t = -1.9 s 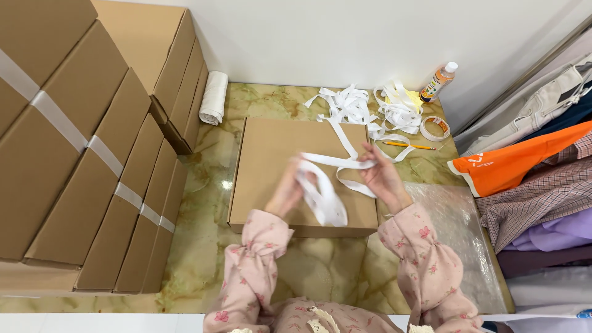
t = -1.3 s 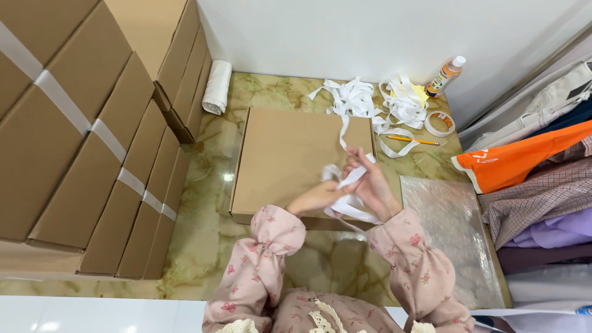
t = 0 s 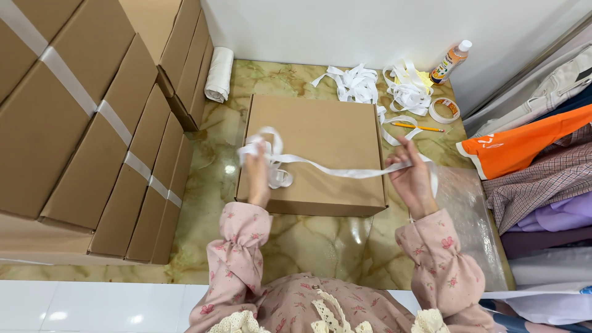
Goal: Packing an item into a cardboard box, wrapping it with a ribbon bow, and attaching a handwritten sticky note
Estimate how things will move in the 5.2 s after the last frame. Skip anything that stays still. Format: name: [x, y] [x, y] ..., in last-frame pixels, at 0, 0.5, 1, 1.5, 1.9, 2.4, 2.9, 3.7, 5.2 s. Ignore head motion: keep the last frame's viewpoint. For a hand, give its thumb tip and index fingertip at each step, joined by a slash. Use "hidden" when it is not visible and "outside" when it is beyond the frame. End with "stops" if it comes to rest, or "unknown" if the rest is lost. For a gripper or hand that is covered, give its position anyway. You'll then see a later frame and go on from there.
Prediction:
long white ribbon: [301, 162] [333, 198] [288, 211] [320, 235] [355, 263] outside outside outside outside
left hand: [263, 137]/[261, 144] [337, 182]/[335, 190] [286, 184]/[287, 198] [337, 211]/[330, 234] [385, 248]/[377, 265] [408, 328]/[375, 318] outside outside outside
right hand: [411, 142]/[399, 136] [388, 151]/[372, 153] [369, 199]/[390, 182] [349, 227]/[347, 221] [375, 242]/[366, 248] outside outside outside outside

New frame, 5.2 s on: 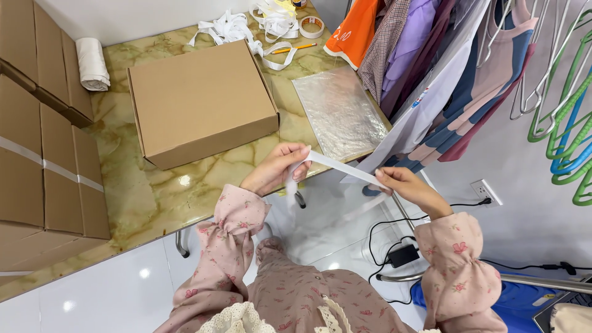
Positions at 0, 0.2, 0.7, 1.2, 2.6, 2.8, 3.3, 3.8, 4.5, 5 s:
flat brown cardboard box: [203, 102] [203, 102] [203, 102] [203, 102] [203, 102] [203, 102] [210, 104] [188, 79] [163, 36] [159, 36]
long white ribbon: [342, 167] [353, 179] [316, 166] [244, 148] [221, 107] [224, 108] [227, 115] [196, 79] [178, 107] [199, 94]
left hand: [310, 149]/[315, 162] [351, 174]/[353, 184] [272, 160]/[270, 174] [171, 165]/[165, 179] [154, 125]/[157, 128] [153, 123]/[156, 128] [154, 131]/[160, 139] [126, 141]/[136, 142] [166, 103]/[166, 102] [196, 90]/[201, 89]
right hand: [374, 170]/[381, 189] [357, 170]/[361, 189] [360, 159]/[366, 170] [310, 119]/[319, 126] [278, 97]/[280, 99] [280, 95]/[282, 98] [290, 103]/[289, 103] [277, 86]/[273, 86] [246, 73]/[243, 77] [215, 84]/[215, 89]

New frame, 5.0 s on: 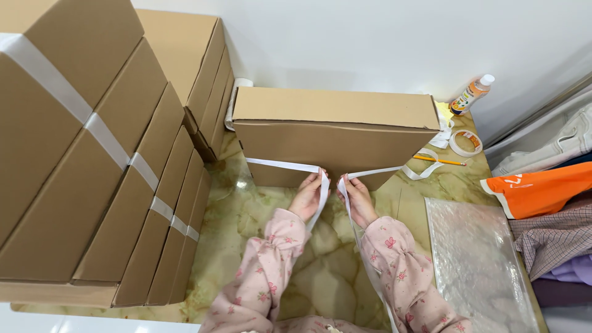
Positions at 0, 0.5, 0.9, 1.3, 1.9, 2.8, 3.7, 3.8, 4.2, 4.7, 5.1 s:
long white ribbon: [322, 176] [330, 180] [333, 178] [333, 179] [335, 184] [341, 172] [328, 165] [328, 164] [328, 166] [329, 164] [333, 163]
left hand: [322, 171]/[325, 170] [332, 178]/[337, 179] [333, 179]/[339, 177] [334, 178]/[337, 178] [335, 168]/[334, 170] [336, 157]/[330, 162] [328, 151]/[331, 158] [329, 152]/[331, 158] [333, 154]/[334, 161] [326, 154]/[328, 157] [328, 154]/[328, 156]
right hand: [344, 175]/[340, 176] [339, 169]/[336, 172] [337, 172]/[336, 177] [339, 174]/[340, 176] [330, 201]/[330, 202] [437, 314]/[431, 305] [414, 264]/[416, 247] [391, 239]/[394, 219] [327, 166]/[327, 170] [337, 165]/[336, 170] [346, 163]/[345, 168]

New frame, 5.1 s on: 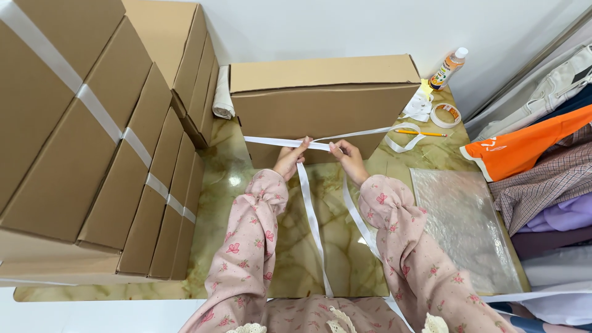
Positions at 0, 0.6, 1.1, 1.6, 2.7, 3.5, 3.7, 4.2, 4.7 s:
long white ribbon: [317, 145] [334, 144] [332, 148] [343, 137] [341, 118] [340, 125] stops
left hand: [311, 136]/[312, 139] [332, 141]/[326, 142] [319, 154]/[316, 160] [334, 94]/[328, 91] [341, 34]/[340, 32] [344, 61]/[341, 59] [339, 51]/[339, 46] [344, 46]/[339, 42] [343, 52]/[339, 46]
right hand: [330, 145]/[330, 150] [346, 140]/[344, 146] [347, 142]/[346, 147] [338, 147]/[336, 149] [327, 142]/[327, 143] [337, 147]/[334, 144] [336, 148]/[335, 144] [334, 149]/[333, 145] [335, 152]/[335, 154]

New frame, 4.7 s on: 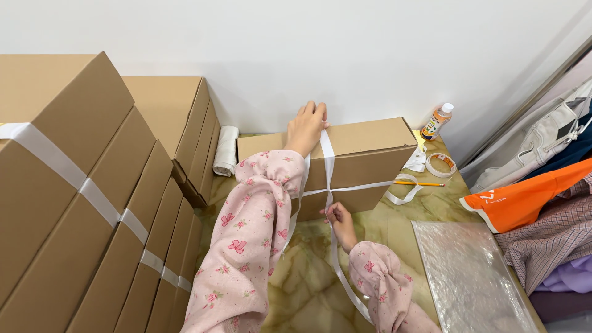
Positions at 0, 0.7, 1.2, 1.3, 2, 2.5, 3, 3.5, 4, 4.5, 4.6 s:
flat brown cardboard box: [328, 167] [328, 167] [328, 167] [331, 170] [322, 170] [327, 201] [315, 247] [309, 259] [311, 252] [324, 233] [323, 234]
long white ribbon: [329, 190] [330, 190] [330, 191] [330, 191] [330, 194] [318, 223] [273, 220] [330, 220] [316, 222] [337, 232] [337, 235]
left hand: [327, 124]/[323, 120] [332, 126]/[327, 127] [352, 171]/[328, 133] [344, 177]/[327, 132] [332, 190]/[313, 135] [292, 233]/[290, 163] [272, 269]/[290, 209] [268, 279]/[299, 256] [284, 293]/[301, 276] [309, 288]/[323, 282] [309, 290]/[322, 283]
right hand: [327, 212]/[327, 214] [331, 211]/[331, 208] [333, 205]/[331, 201] [332, 205]/[330, 200] [356, 232]/[350, 225] [380, 229]/[381, 221] [366, 214]/[366, 218] [349, 195]/[357, 194] [323, 210]/[325, 213] [326, 248]/[325, 246] [328, 254]/[325, 251]

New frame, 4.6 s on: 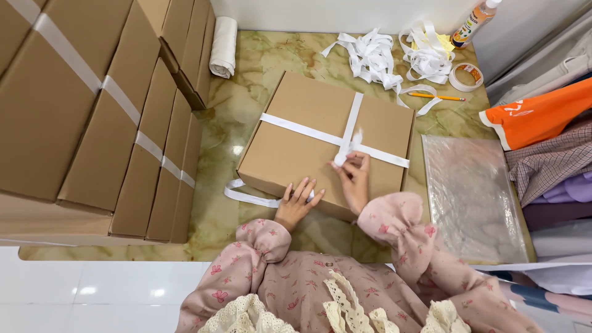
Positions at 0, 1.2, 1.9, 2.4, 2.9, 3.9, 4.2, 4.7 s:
long white ribbon: [345, 144] [346, 146] [341, 148] [341, 149] [341, 150] [341, 144] [339, 137] [327, 138]
left hand: [311, 197]/[325, 190] [355, 121]/[354, 119] [323, 205]/[318, 190] [322, 201]/[315, 197] [321, 188]/[318, 183] [346, 99]/[351, 89] [354, 102]/[345, 95] [347, 107]/[347, 88]
right hand: [334, 162]/[331, 159] [335, 168]/[329, 178] [337, 168]/[331, 174] [350, 149]/[344, 157] [337, 165]/[330, 170] [353, 148]/[343, 145] [339, 138]/[329, 130] [346, 155]/[333, 145]

